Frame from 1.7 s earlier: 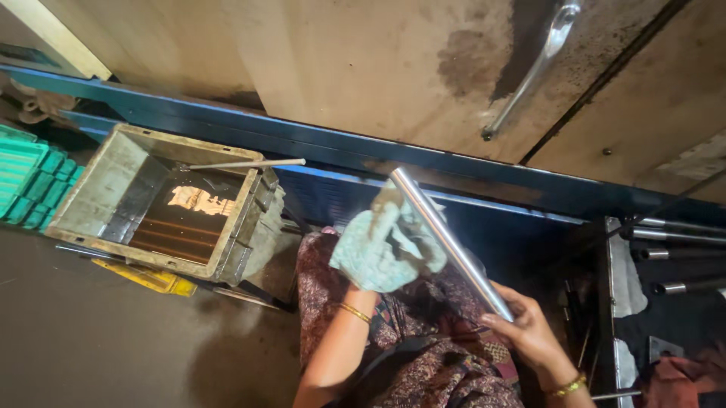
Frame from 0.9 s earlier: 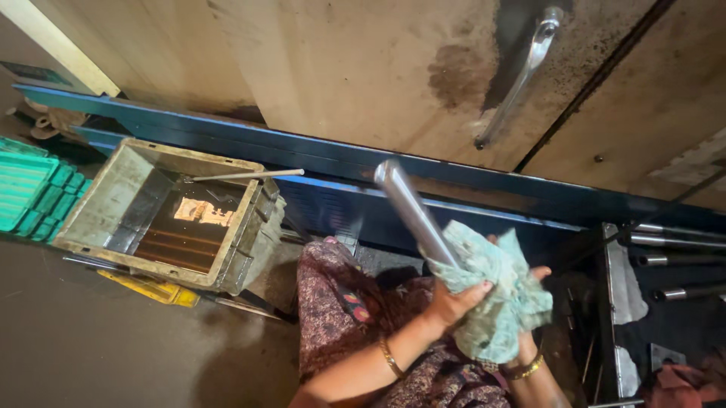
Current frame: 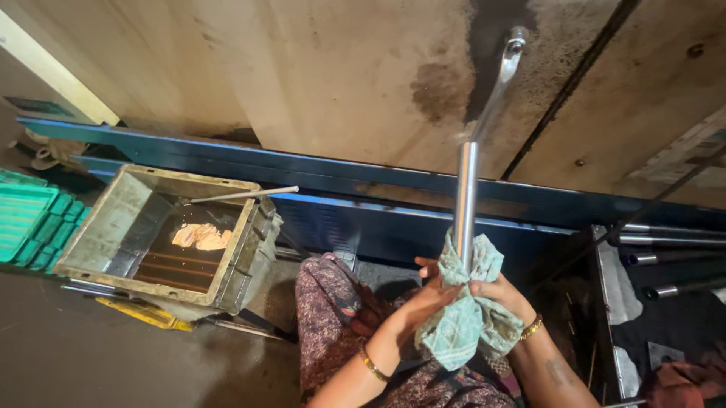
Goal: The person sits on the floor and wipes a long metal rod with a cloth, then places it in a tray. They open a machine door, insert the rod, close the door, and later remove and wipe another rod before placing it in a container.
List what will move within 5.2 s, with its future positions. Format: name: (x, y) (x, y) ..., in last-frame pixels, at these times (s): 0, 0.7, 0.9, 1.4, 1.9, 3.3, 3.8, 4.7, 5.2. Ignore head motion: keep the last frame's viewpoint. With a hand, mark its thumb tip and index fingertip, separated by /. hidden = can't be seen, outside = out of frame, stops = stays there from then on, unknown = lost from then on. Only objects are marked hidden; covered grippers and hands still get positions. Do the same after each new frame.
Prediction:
shiny steel tube: (464, 232) (454, 243) (433, 259) (427, 275) (398, 253) (397, 260) (466, 249) (521, 206) (439, 235)
pale green cloth: (465, 304) (500, 263) (476, 279) (497, 327) (529, 294) (486, 270) (494, 236) (446, 253) (533, 272)
left hand: (465, 287)/(469, 268) (477, 253)/(452, 225) (414, 229)/(422, 249) (416, 253)/(410, 270) (367, 238)/(369, 254) (362, 240)/(366, 259) (393, 238)/(401, 244) (434, 239)/(445, 229) (420, 257)/(415, 229)
right hand: (473, 287)/(439, 255) (477, 270)/(485, 247) (459, 288)/(462, 262) (481, 333)/(463, 311) (523, 291)/(524, 268) (476, 279)/(483, 256) (545, 235)/(520, 215) (447, 256)/(462, 236) (484, 264)/(491, 249)

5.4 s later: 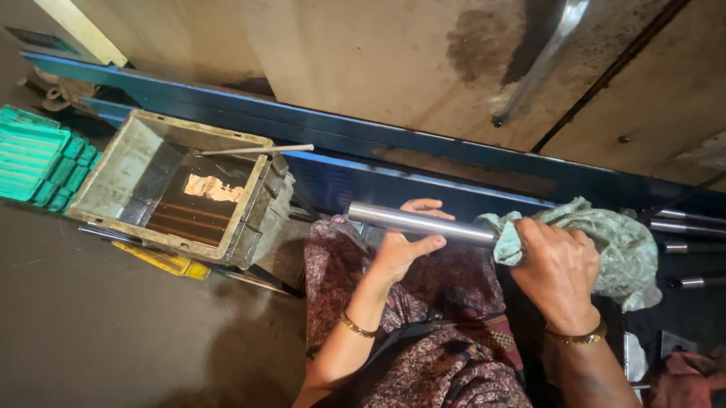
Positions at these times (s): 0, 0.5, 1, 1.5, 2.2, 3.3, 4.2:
shiny steel tube: (448, 228) (444, 231) (455, 240) (447, 248) (417, 261) (461, 226) (438, 221)
pale green cloth: (590, 249) (581, 250) (595, 251) (576, 275) (481, 332) (521, 318) outside
left hand: (446, 244)/(439, 207) (452, 250)/(447, 221) (439, 257)/(435, 228) (413, 258)/(410, 230) (378, 230)/(387, 215) (481, 220)/(472, 222) (424, 196)/(426, 202)
right hand: (528, 245)/(520, 231) (521, 237)/(521, 233) (533, 239)/(538, 239) (516, 269)/(527, 252) (487, 319)/(464, 302) (506, 312)/(499, 272) outside

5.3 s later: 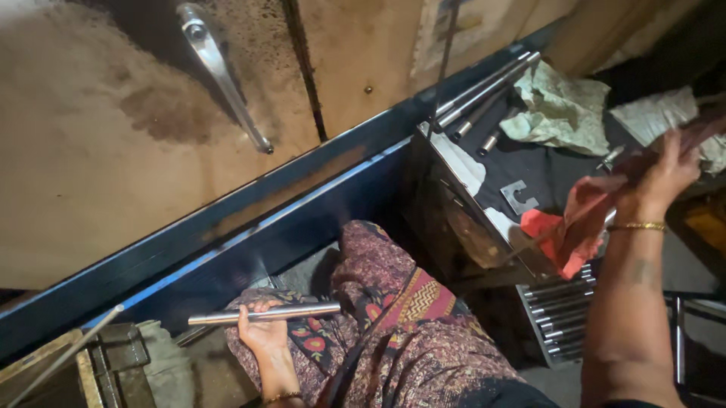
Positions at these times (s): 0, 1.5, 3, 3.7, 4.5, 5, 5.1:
shiny steel tube: (267, 314) (252, 329) (202, 338) (206, 337) (230, 325) (278, 317) (282, 323)
cleaning stick wrapped in reddish rag: (630, 176) (532, 135) (387, 254) (358, 279) (391, 250) (398, 237) (391, 241)
left hand: (238, 303)/(248, 305) (218, 318)/(226, 321) (153, 347)/(167, 331) (158, 346)/(174, 330) (196, 324)/(208, 322) (246, 314)/(250, 316) (249, 319)/(249, 320)
right hand: (669, 131)/(669, 139) (507, 192)/(511, 188) (439, 265)/(419, 251) (392, 310)/(362, 294) (436, 270)/(429, 247) (449, 242)/(446, 231) (444, 242)/(438, 233)

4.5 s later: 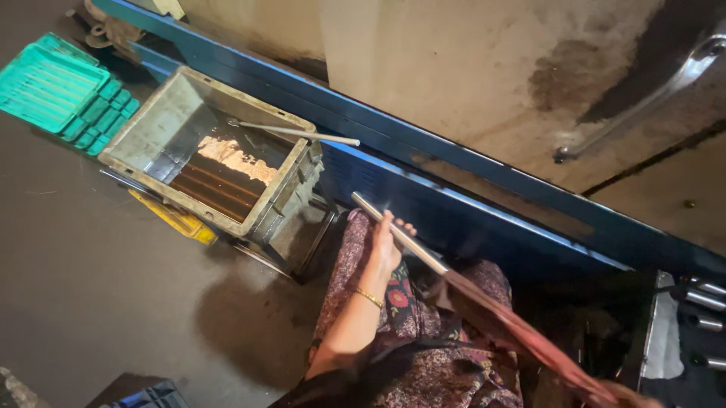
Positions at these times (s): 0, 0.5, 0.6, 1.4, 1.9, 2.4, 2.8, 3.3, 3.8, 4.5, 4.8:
shiny steel tube: (399, 233) (456, 271) (465, 280) (503, 282) (504, 246) (501, 231) (481, 217) (499, 292) (500, 329) (518, 340) (518, 354)
cleaning stick wrapped in reddish rag: (505, 321) (532, 333) (531, 333) (536, 220) (526, 216) (516, 191) (492, 178) (646, 291) (662, 330) outside outside
left hand: (386, 208)/(392, 215) (443, 245)/(441, 248) (452, 252)/(449, 252) (524, 284)/(518, 270) (495, 258)/(517, 251) (466, 242)/(506, 230) (507, 239)/(489, 206) (511, 304)/(500, 283) (508, 341)/(504, 322) (519, 354)/(519, 329) (521, 367)/(522, 342)
right hand: (573, 390)/(582, 367) (627, 392)/(625, 380) (635, 389)/(627, 374) (567, 354)/(540, 327) (528, 334)/(529, 294) (518, 311)/(495, 284) (478, 310)/(492, 285) (674, 297)/(623, 241) (678, 310)/(636, 304) (686, 334)/(647, 316) outside

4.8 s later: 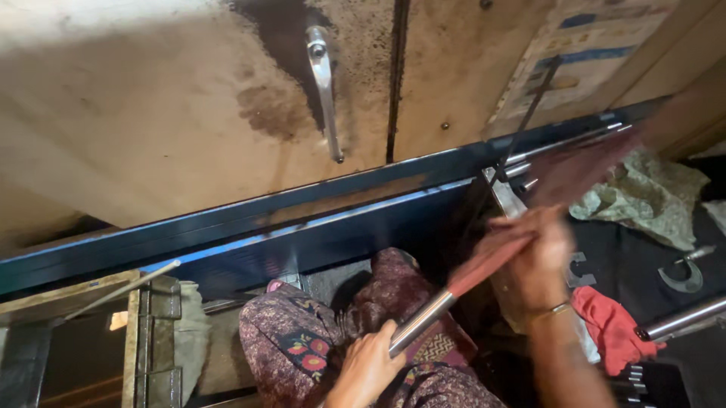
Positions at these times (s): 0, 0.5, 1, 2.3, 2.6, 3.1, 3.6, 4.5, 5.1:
shiny steel tube: (392, 346) (343, 296) (333, 287) (304, 357) (285, 327) (315, 332) (311, 345) (306, 343) (237, 323)
cleaning stick wrapped in reddish rag: (550, 198) (603, 294) hidden hidden hidden (515, 356) hidden hidden hidden
left hand: (400, 356)/(391, 332) (353, 303)/(339, 280) (340, 286)/(342, 278) (328, 331)/(328, 315) (290, 321)/(272, 320) (298, 292)/(311, 300) (311, 311)/(321, 314) (297, 298)/(311, 304) (189, 301)/(203, 310)
right hand: (554, 213)/(535, 232) (629, 234)/(622, 246) (551, 238)/(563, 227) (293, 398)/(272, 358) (387, 279)/(379, 262) (326, 366)/(310, 350) (303, 379)/(285, 365) (321, 380)/(283, 391) (321, 369)/(303, 359)

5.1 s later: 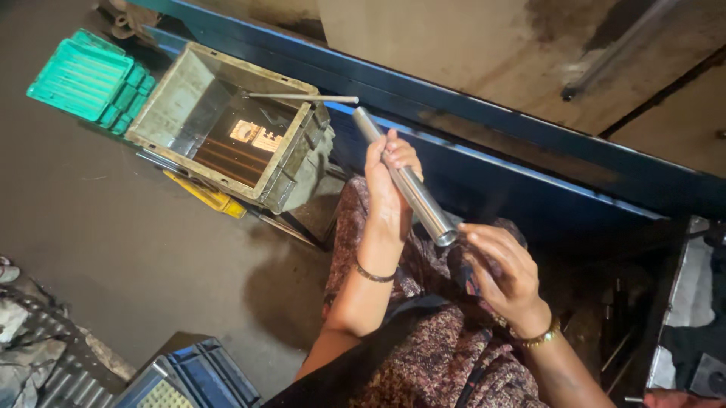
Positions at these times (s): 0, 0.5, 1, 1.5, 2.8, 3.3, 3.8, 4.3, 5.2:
shiny steel tube: (404, 176) (396, 189) (372, 186) (360, 188) (295, 184) (263, 156) (196, 135) (181, 122) (197, 124)
left hand: (384, 132)/(388, 147) (371, 150)/(378, 168) (342, 152)/(349, 146) (335, 155)/(343, 153) (267, 159)/(274, 158) (236, 134)/(243, 135) (201, 108)/(202, 112) (198, 108)/(166, 115) (232, 125)/(188, 126)
right hand: (468, 254)/(471, 234) (456, 249)/(458, 235) (468, 271)/(456, 266) (461, 269)/(450, 266) (451, 272)/(442, 266) (467, 270)/(459, 262) (453, 256)/(444, 250) (422, 236)/(418, 229) (412, 226)/(405, 218)

